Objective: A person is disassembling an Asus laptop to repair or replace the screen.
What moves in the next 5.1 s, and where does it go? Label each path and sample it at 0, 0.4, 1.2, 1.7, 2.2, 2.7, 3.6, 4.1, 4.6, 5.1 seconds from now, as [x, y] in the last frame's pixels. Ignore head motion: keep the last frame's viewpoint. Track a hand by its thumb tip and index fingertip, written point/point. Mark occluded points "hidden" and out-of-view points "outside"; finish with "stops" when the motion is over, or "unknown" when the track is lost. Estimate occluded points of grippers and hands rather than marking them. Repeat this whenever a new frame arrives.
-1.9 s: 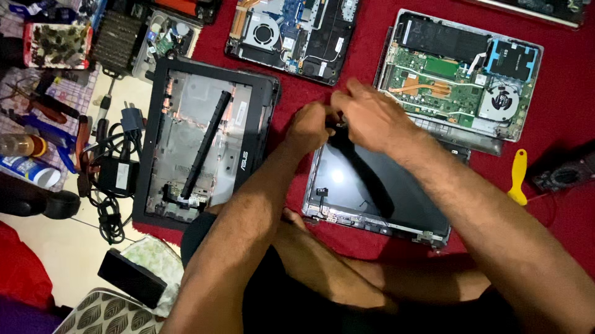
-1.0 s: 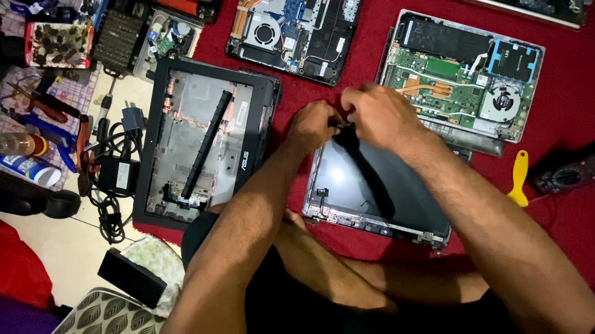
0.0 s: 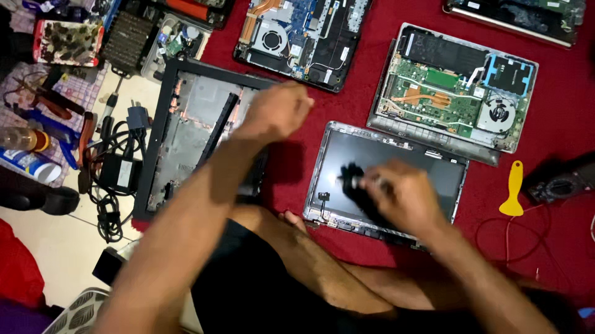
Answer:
silver and black screwdriver: [370, 184] [361, 213] [341, 215] [351, 215] [348, 217] [327, 213] [331, 214] [333, 209] [356, 213] [351, 217]
left hand: [307, 105]/[301, 112] [224, 154]/[220, 152] [222, 173]/[221, 168] [230, 173]/[229, 168] [238, 161]/[240, 156] [333, 149]/[332, 152] [319, 205]/[325, 196] [314, 208]/[321, 202] [324, 209]/[325, 208] [326, 205]/[326, 203]
right hand: [365, 181]/[366, 177] [354, 214]/[354, 209] [348, 221]/[346, 221] [350, 221]/[352, 218] [348, 219]/[352, 220] [331, 223]/[335, 230] [349, 220]/[334, 212] [349, 232]/[333, 202] [361, 216]/[359, 214] [351, 220]/[351, 218]

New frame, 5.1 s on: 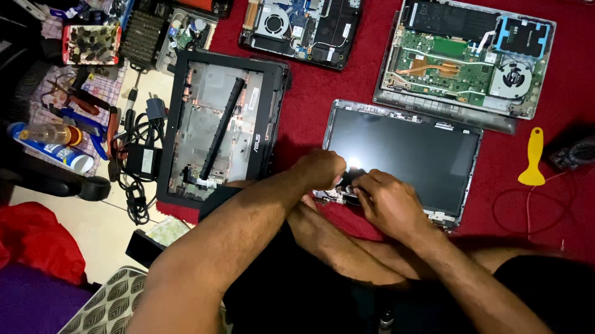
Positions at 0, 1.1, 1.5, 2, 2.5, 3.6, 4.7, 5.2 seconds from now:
silver and black screwdriver: [356, 188] [341, 181] [346, 180] [390, 189] [416, 195] [428, 194] [428, 195] [421, 196]
left hand: [335, 181]/[334, 180] [338, 191]/[332, 183] [328, 185]/[332, 185] [330, 187]/[329, 187] [329, 189]/[325, 186] [339, 195]/[332, 187] [338, 190]/[335, 191] [332, 190]/[325, 177]
right hand: [357, 191]/[357, 190] [349, 191]/[338, 183] [358, 194]/[345, 189] [389, 196]/[385, 192] [418, 200]/[418, 192] [429, 197]/[432, 191] [426, 199]/[429, 193] [421, 199]/[423, 193]

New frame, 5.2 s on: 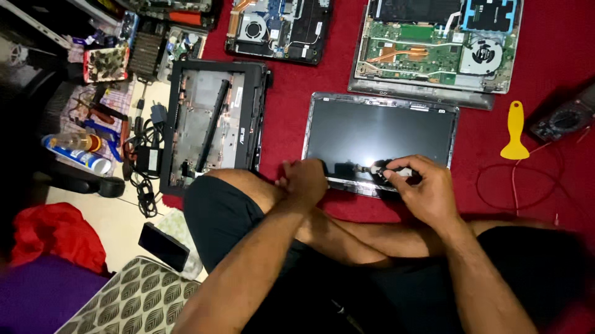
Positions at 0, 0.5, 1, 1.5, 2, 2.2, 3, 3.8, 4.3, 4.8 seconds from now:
silver and black screwdriver: [387, 172] [366, 179] [366, 158] [348, 181] [344, 177] [345, 176] [372, 152] stops
left hand: [320, 180]/[314, 168] [314, 177]/[309, 167] [315, 182]/[311, 170] [315, 174]/[313, 163] [309, 155]/[308, 163] [312, 134]/[314, 135] [317, 100]/[327, 101] [317, 102]/[328, 104] [324, 100]/[326, 102] [330, 91]/[323, 97]
right hand: [387, 175]/[387, 168] [364, 180]/[361, 172] [369, 156]/[369, 147] [344, 179]/[342, 177] [342, 176]/[339, 174] [341, 175]/[339, 171] [374, 153]/[379, 148] [372, 151]/[377, 145] stops

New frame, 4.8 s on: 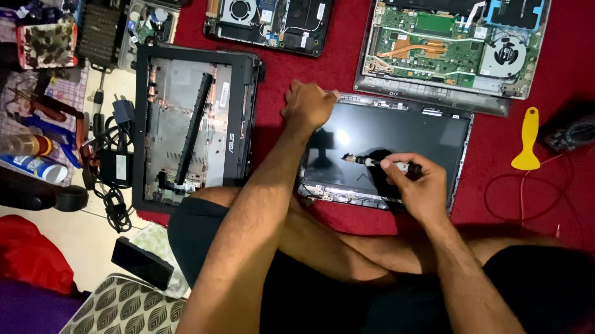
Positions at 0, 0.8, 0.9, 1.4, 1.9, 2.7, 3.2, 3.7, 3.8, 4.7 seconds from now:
silver and black screwdriver: [381, 164] [365, 184] [359, 190] [348, 202] [331, 206] [326, 201] stops
left hand: [333, 92]/[322, 96] [328, 112]/[327, 109] [328, 112]/[326, 109] [322, 108]/[322, 111] [325, 105]/[321, 114] [325, 106]/[326, 115] [325, 105]/[325, 113] [325, 105]/[325, 113] [324, 105]/[324, 113] [324, 130]/[324, 122]
right hand: [380, 163]/[386, 158] [365, 185]/[367, 175] [359, 191]/[358, 182] [343, 201]/[347, 201] [332, 217]/[336, 210] [335, 210]/[331, 206] [334, 207]/[329, 205] [341, 210]/[333, 205] [340, 210]/[332, 205] [343, 208]/[330, 201]

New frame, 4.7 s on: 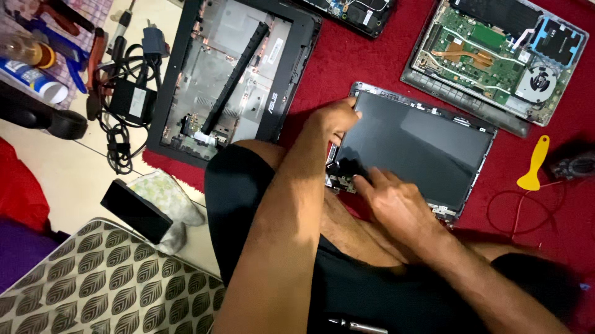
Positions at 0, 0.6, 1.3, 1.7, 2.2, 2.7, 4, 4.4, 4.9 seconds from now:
silver and black screwdriver: [356, 178] [363, 183] [357, 185] [354, 181] [355, 181] [357, 175] [386, 182] [378, 176] [361, 168]
left hand: [360, 112]/[358, 106] [347, 132]/[348, 131] [348, 131]/[350, 131] [352, 132]/[352, 132] [356, 128]/[354, 130] [358, 121]/[356, 124] [348, 107]/[354, 106] [337, 118]/[337, 114] [337, 116]/[336, 113]
right hand: [373, 189]/[359, 181] [372, 192]/[372, 190] [366, 196]/[364, 200] [365, 193]/[369, 198] [366, 192]/[366, 194] [371, 186]/[365, 184] [386, 183]/[386, 177] [373, 178]/[377, 176] [368, 183]/[367, 181]

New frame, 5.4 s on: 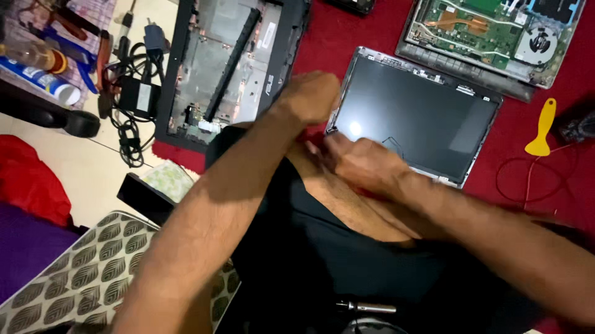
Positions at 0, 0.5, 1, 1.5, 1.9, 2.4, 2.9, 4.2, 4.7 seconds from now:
silver and black screwdriver: [332, 135] [339, 136] [348, 135] [352, 139] [382, 151] [382, 159] [380, 156] [364, 149] [363, 145]
left hand: [329, 106]/[330, 109] [331, 115]/[330, 118] [333, 113]/[334, 119] [335, 137]/[336, 136] [341, 136]/[340, 135] [345, 120]/[332, 114] [339, 86]/[332, 98] [263, 90]/[243, 76] [343, 122]/[344, 116]
right hand: [338, 161]/[346, 153] [352, 146]/[347, 142] [362, 162]/[347, 138] [369, 148]/[359, 141] [378, 151]/[380, 149] [378, 160]/[379, 156] [379, 156]/[381, 155] [376, 161]/[372, 149] [375, 164]/[367, 150]

